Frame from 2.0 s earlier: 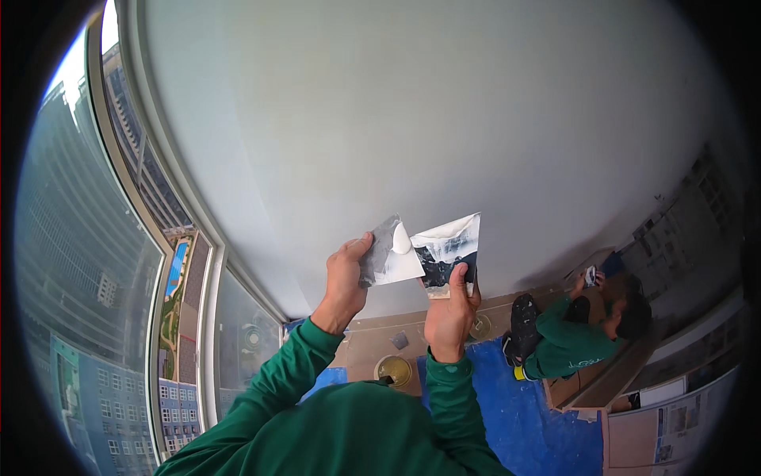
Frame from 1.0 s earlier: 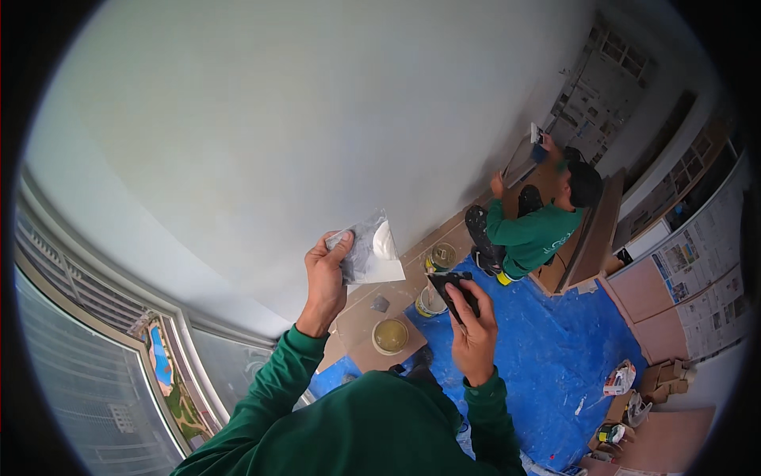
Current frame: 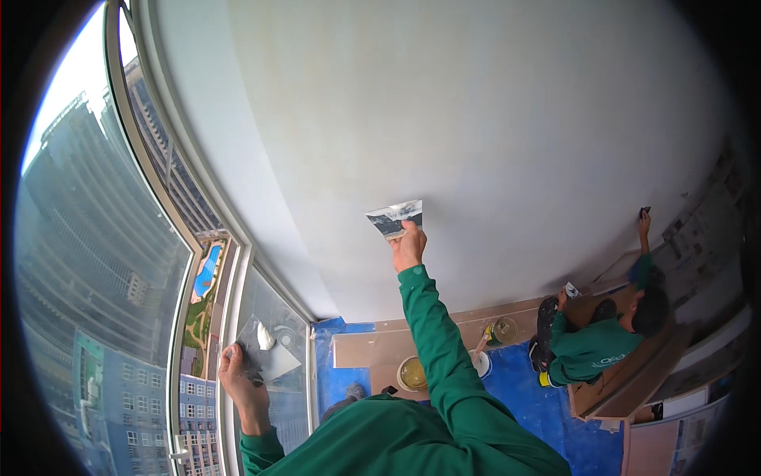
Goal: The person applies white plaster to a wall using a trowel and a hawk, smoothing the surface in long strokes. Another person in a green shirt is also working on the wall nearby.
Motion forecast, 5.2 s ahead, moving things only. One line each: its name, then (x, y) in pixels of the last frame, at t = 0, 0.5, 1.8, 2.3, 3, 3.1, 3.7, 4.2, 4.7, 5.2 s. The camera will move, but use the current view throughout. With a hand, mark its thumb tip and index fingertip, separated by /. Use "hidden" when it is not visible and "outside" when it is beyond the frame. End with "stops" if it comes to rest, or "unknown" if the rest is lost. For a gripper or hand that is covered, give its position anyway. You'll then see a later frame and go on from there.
silver metal scraper blade: (266, 352) (255, 341) (314, 308) (294, 320) (310, 304) (306, 307) (325, 290) (381, 222) (347, 252) (342, 287)
dark plaster-stained scraper: (396, 218) (396, 198) (441, 143) (397, 222) (391, 57) (389, 29) (407, 74) (417, 201) (436, 243) (406, 246)
left hand: (232, 344)/(239, 344) (223, 336)/(228, 334) (285, 296)/(289, 297) (266, 310)/(272, 310) (282, 295)/(285, 295) (280, 297)/(284, 297) (302, 279)/(309, 279) (349, 210)/(362, 210) (325, 239)/(340, 237) (311, 270)/(322, 271)
right hand: (405, 221)/(403, 216) (400, 200)/(401, 200) (450, 122)/(452, 118) (401, 221)/(404, 220) (418, 44)/(414, 47) (421, 12)/(419, 19) (417, 66)/(419, 58) (426, 210)/(416, 201) (445, 243)/(439, 240) (415, 246)/(415, 244)

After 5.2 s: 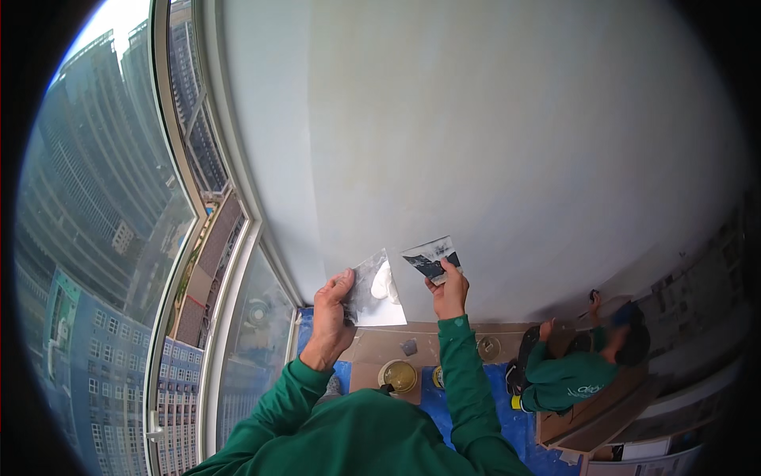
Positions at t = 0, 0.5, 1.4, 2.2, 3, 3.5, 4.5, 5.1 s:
silver metal scraper blade: (375, 293) (276, 319) (294, 312) (297, 312) (462, 255) (444, 231) (309, 303) (271, 315)
dark plaster-stained scraper: (433, 258) (415, 207) (445, 166) (510, 66) (523, 251) (501, 273) outside (543, 31)
left hand: (346, 271)/(354, 273) (251, 306)/(259, 306) (269, 298)/(277, 299) (264, 295)/(280, 293) (434, 221)/(441, 227) (411, 193)/(426, 209) (269, 286)/(282, 294) (239, 305)/(249, 297)
right hand: (442, 260)/(441, 258) (422, 201)/(422, 199) (456, 162)/(455, 163) (522, 66)/(519, 64) (537, 267)/(522, 246) (507, 301)/(508, 272) outside (571, 43)/(546, 33)

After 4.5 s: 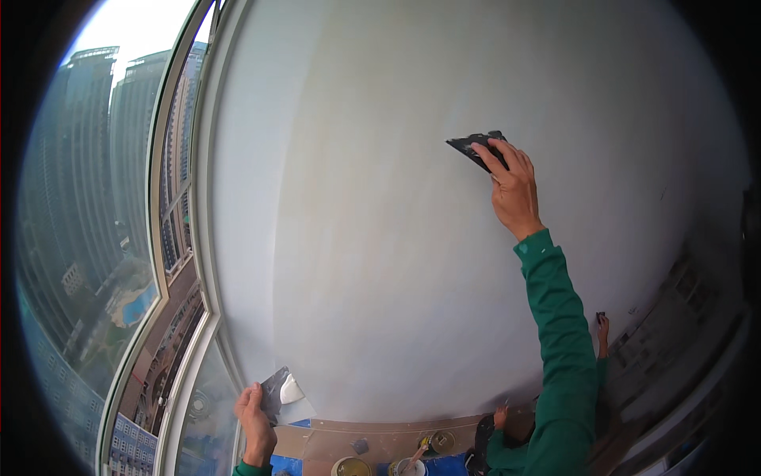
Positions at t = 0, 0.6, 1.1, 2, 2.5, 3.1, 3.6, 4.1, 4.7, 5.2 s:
silver metal scraper blade: (284, 397) (254, 404) (360, 390) (359, 409) (362, 419) (340, 410) (334, 430) (351, 451) (349, 469) (346, 474)
dark plaster-stained scraper: (478, 149) (457, 216) (405, 404) (493, 423) (457, 462) (463, 434) outside outside outside outside
paint can with plain gold lid: (351, 468) (351, 468) (351, 468) (351, 468) (351, 468) (351, 468) (351, 468) (351, 468) outside outside
small wooden stool: (322, 474) (322, 474) (322, 474) (322, 474) (322, 474) (322, 474) (322, 474) (322, 474) outside outside
left hand: (252, 383)/(262, 389) (229, 395)/(235, 389) (337, 369)/(348, 370) (350, 388)/(361, 390) (350, 397)/(360, 399) (333, 386)/(344, 396) (336, 414)/(339, 423) (354, 441)/(356, 447) (352, 460)/(353, 465) (349, 467)/(349, 472)
right hand: (497, 169)/(478, 145) (473, 225)/(459, 215) (406, 423)/(406, 403) (502, 436)/(495, 425) (471, 459)/(463, 460) (477, 437)/(470, 437) outside outside outside outside

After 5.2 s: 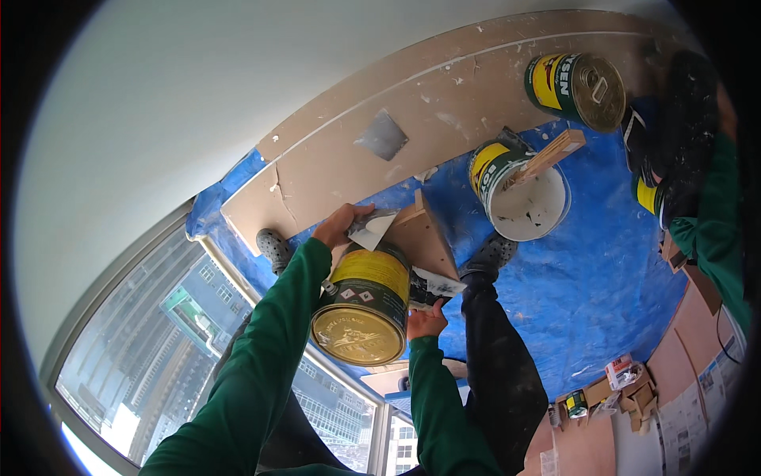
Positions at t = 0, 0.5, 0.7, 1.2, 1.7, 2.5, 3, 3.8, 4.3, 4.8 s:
silver metal scraper blade: (371, 227) (374, 265) (373, 266) (375, 274) (342, 223) hidden hidden hidden outside (505, 234)
dark plaster-stained scraper: (434, 289) (433, 317) (431, 318) (431, 331) (460, 265) outside hidden hidden outside (525, 311)
paint can with plain gold lid: (363, 306) (368, 337) (367, 337) (378, 347) (377, 331) stops
small wooden stool: (416, 243) (417, 273) (415, 273) (413, 289) (408, 307) stops
left hand: (371, 206)/(378, 217) (371, 243)/(377, 252) (370, 244)/(378, 254) (372, 249)/(379, 258) (324, 170)/(340, 197) unknown
right hand: (442, 298)/(430, 288) (441, 323)/(432, 314) (437, 326)/(428, 317) (439, 340)/(429, 332) (473, 264)/(484, 261) unknown

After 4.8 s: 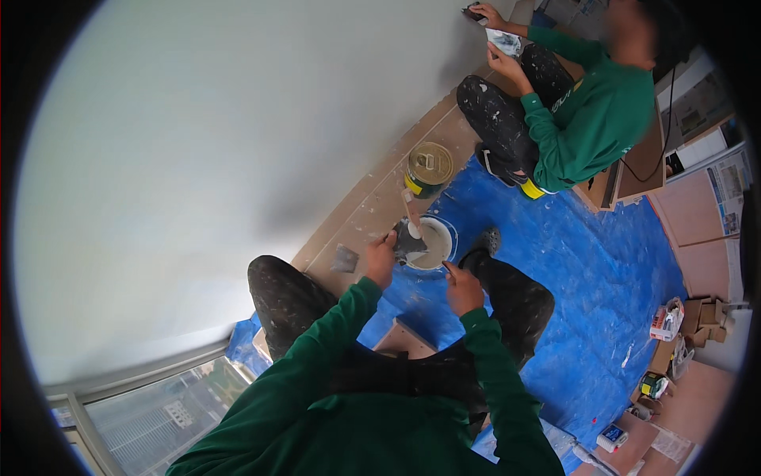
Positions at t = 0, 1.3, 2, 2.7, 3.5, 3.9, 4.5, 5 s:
silver metal scraper blade: (408, 242) (422, 224) (430, 229) (431, 240) (398, 194) (335, 207) (262, 209) (235, 151)
dark plaster-stained scraper: (448, 270) (441, 266) (430, 268) (423, 265) (434, 246) (360, 186) (375, 200) (321, 171)
wooden stirring stick: (411, 212) (413, 210) (395, 222) (407, 240) (397, 214) stops
left hand: (390, 231)/(397, 234) (420, 224)/(424, 216) (406, 232)/(409, 221) (421, 248)/(423, 236) (391, 191)/(388, 194) (306, 197)/(320, 188) (213, 198)/(240, 189) (192, 145)/(218, 138)
right hand: (449, 274)/(446, 261) (446, 253)/(450, 258) (440, 256)/(442, 266) (434, 260)/(433, 263) (455, 238)/(447, 235) (379, 226)/(365, 190) (402, 237)/(368, 199) (329, 198)/(303, 167)

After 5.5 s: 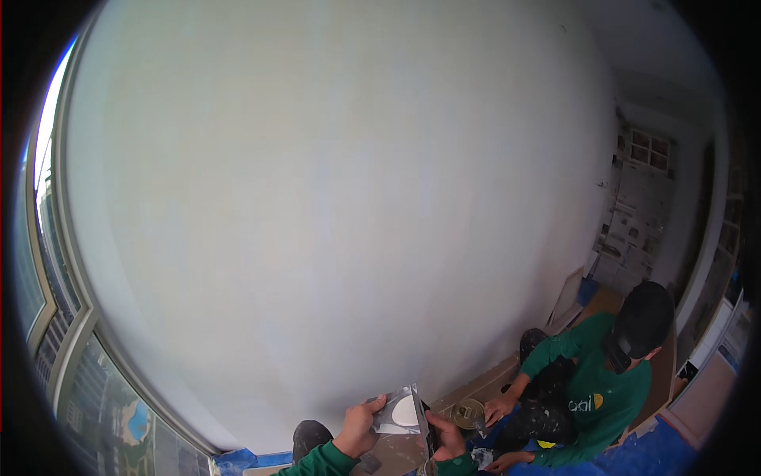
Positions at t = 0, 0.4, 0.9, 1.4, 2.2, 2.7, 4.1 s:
silver metal scraper blade: (398, 413) (376, 357) (402, 333) (324, 434) (309, 442) (317, 439) (320, 441)
dark plaster-stained scraper: (429, 431) (454, 388) (424, 368) (465, 337) (449, 341) (472, 251) (426, 355)
left hand: (382, 396)/(395, 400) (355, 332)/(370, 339) (382, 323)/(393, 333) (318, 414)/(329, 418) (300, 425)/(312, 429) (309, 421)/(323, 426) (311, 425)/(322, 429)
right hand: (427, 408)/(415, 409) (469, 391)/(470, 381) (433, 396)/(412, 369) (469, 339)/(465, 338) (457, 339)/(455, 338) (484, 238)/(482, 237) (432, 355)/(432, 353)

